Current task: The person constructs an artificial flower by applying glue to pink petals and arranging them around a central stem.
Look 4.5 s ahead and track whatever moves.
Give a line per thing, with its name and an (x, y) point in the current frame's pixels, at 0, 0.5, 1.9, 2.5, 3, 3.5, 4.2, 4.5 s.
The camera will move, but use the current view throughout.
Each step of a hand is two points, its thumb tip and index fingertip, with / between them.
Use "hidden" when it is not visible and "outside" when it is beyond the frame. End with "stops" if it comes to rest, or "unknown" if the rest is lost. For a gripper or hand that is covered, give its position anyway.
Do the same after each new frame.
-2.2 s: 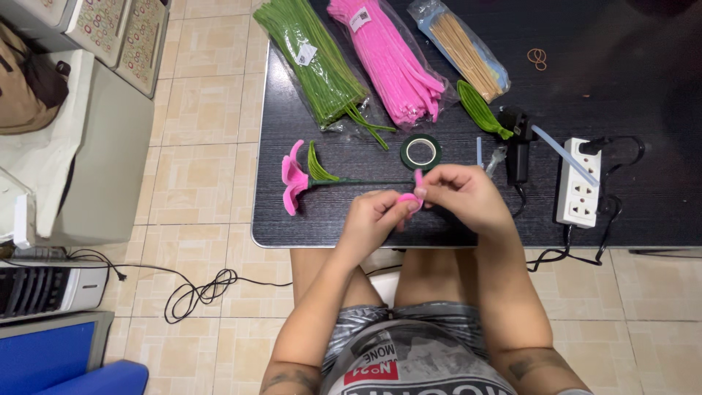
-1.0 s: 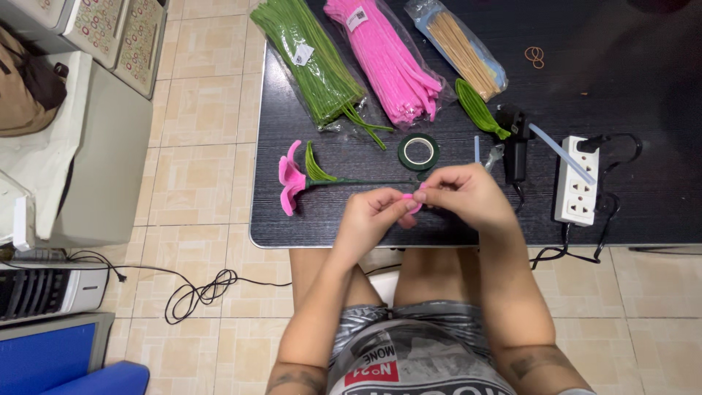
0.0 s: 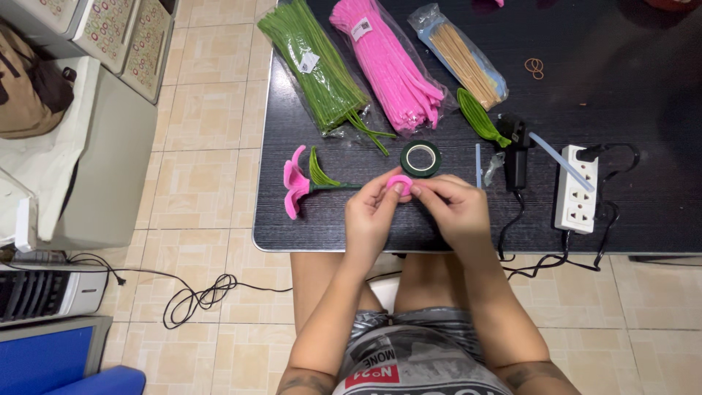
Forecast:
left hand: (399, 185)/(400, 168) (408, 191)/(409, 183) (399, 189)/(398, 180) (407, 188)/(408, 184) (394, 176)/(394, 171) (398, 186)/(399, 174) (398, 188)/(402, 181) (397, 200)/(395, 199)
right hand: (416, 191)/(414, 183) (423, 182)/(420, 184) (424, 192)/(420, 191) (422, 177)/(420, 172) (406, 193)/(403, 193) (415, 187)/(409, 182) (414, 186)/(411, 182) (415, 199)/(411, 200)

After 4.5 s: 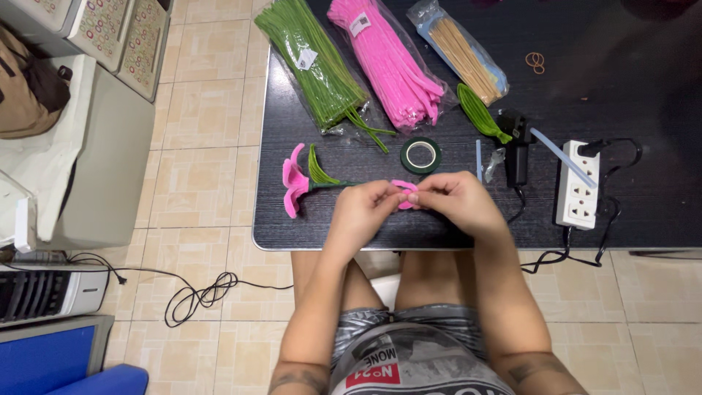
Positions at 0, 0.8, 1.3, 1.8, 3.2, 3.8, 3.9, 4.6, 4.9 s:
pink pipe cleaner coil: (406, 194) (413, 194) (410, 189) (418, 187) (410, 171) (406, 170) (410, 173) (417, 177) (414, 179)
left hand: (397, 199)/(395, 198) (401, 197)/(401, 192) (406, 182)/(402, 169) (407, 187)/(411, 181) (404, 172)/(408, 170) (406, 176)/(406, 178) (412, 181)/(411, 181) (413, 186)/(413, 178) (405, 185)/(407, 180)
right hand: (416, 198)/(411, 199) (417, 195)/(413, 190) (416, 195)/(411, 194) (423, 183)/(419, 182) (420, 193)/(420, 185) (416, 182)/(415, 172) (421, 177)/(417, 173) (430, 178)/(426, 176) (418, 189)/(420, 183)

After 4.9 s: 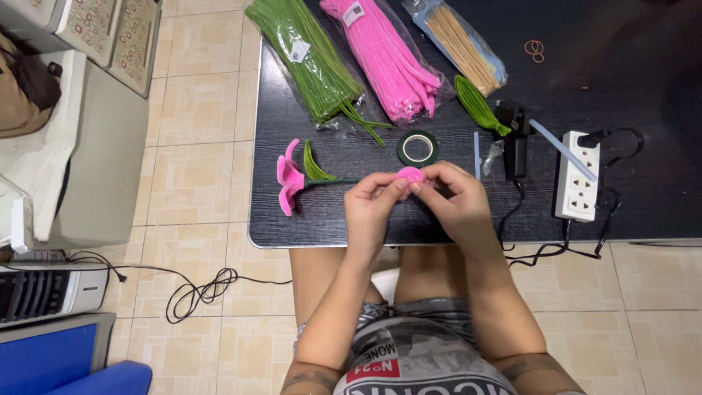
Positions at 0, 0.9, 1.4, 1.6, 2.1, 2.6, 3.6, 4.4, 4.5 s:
pink pipe cleaner coil: (409, 177) (408, 177) (428, 176) (439, 169) (460, 156) (437, 160) (414, 175) stops
black hot glue gun: (516, 137) (516, 137) (516, 137) (533, 129) (560, 144) (556, 153) (485, 188) stops
left hand: (400, 183)/(402, 178) (406, 180)/(408, 180) (425, 176)/(427, 176) (435, 170)/(438, 174) (456, 157)/(461, 165) (433, 161)/(437, 168) (410, 175)/(414, 182) stops
right hand: (414, 187)/(415, 181) (429, 181)/(429, 177) (510, 148)/(559, 127) (525, 133)/(538, 132) (569, 159)/(557, 136) (564, 172)/(544, 148) (470, 208)/(471, 187) (468, 204)/(474, 199) (468, 204)/(473, 200)

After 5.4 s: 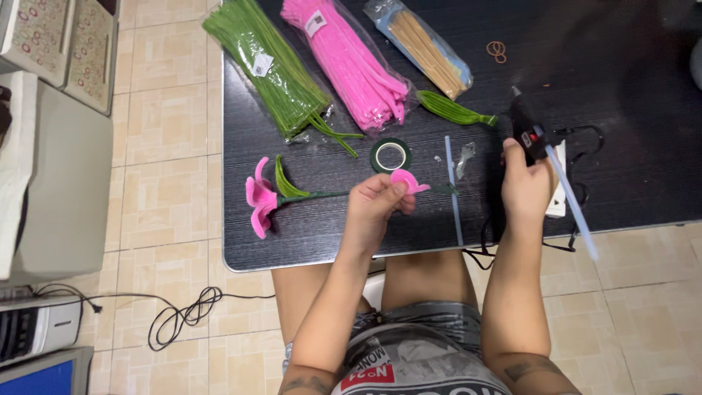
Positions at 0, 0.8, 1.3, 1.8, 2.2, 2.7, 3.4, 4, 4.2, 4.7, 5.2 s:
pink pipe cleaner coil: (404, 181) (424, 186) (419, 191) (409, 196) (408, 197) (407, 197) (400, 197) (388, 191) (391, 194) stops
black hot glue gun: (528, 132) (514, 133) (512, 144) stops
left hand: (400, 184)/(405, 189) (421, 188)/(423, 195) (416, 194)/(419, 198) (405, 201)/(409, 198) (405, 203)/(407, 199) (404, 203)/(408, 200) (399, 202)/(402, 201) (388, 196)/(392, 195) (391, 200)/(393, 194) (391, 203)/(391, 198) (391, 201)/(392, 204)
right hand: (510, 141)/(514, 145) (501, 151)/(543, 134) (439, 204)/(439, 200) (436, 200)/(428, 201) (432, 196)/(427, 201) (428, 197)/(426, 201) (421, 195)/(424, 197) (411, 204)/(408, 181) (408, 203)/(405, 182) (413, 202)/(407, 197) (423, 198)/(411, 182)

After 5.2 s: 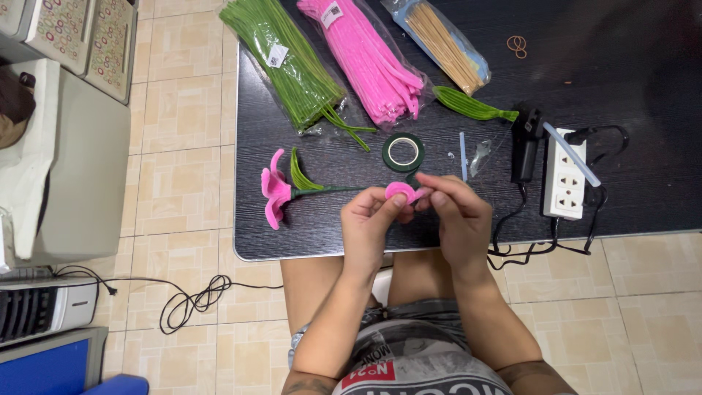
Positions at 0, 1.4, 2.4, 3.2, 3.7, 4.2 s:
pink pipe cleaner coil: (400, 193) (393, 187) (398, 197) (387, 188) stops
left hand: (400, 197)/(402, 200) (391, 192)/(394, 192) (399, 195)/(398, 191) (391, 192)/(387, 179) (390, 191)/(380, 173) (391, 190)/(380, 173)
right hand: (434, 195)/(421, 178) (406, 195)/(405, 183) (407, 196)/(406, 195) (440, 167)/(446, 166) (423, 172)/(422, 181) (423, 178)/(418, 175)

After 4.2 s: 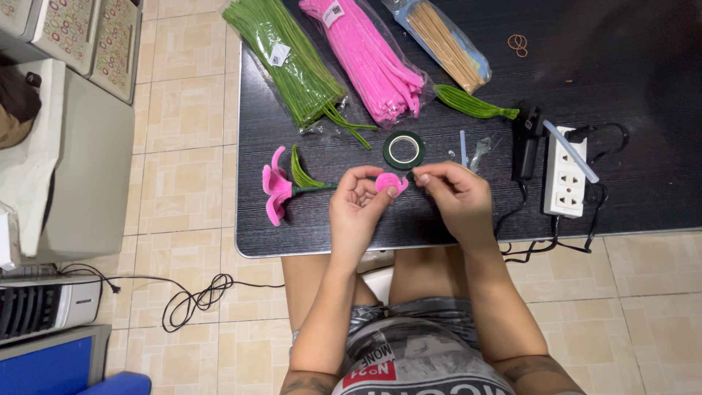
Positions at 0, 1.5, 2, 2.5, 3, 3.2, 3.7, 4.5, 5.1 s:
pink pipe cleaner coil: (388, 184) (401, 189) (406, 192) (399, 193) (387, 194) (376, 195) (362, 197) (323, 191) (328, 190)
pink flower with green stem: (282, 187) (282, 187) (282, 187) (282, 187) (282, 187) (282, 187) (267, 192) (307, 194) (316, 189)
left hand: (393, 188)/(381, 172) (400, 197)/(397, 189) (401, 193)/(403, 194) (395, 192)/(396, 193) (389, 197)/(377, 173) (371, 202)/(349, 170) (292, 183)/(303, 174) (333, 179)/(307, 155) (340, 178)/(323, 154)
right hand: (424, 177)/(420, 174) (412, 188)/(410, 184) (416, 187)/(416, 178) (410, 193)/(408, 180) (400, 189)/(395, 181) (387, 190)/(380, 188) (370, 191)/(366, 189) (328, 185)/(335, 177) (328, 184)/(339, 175)

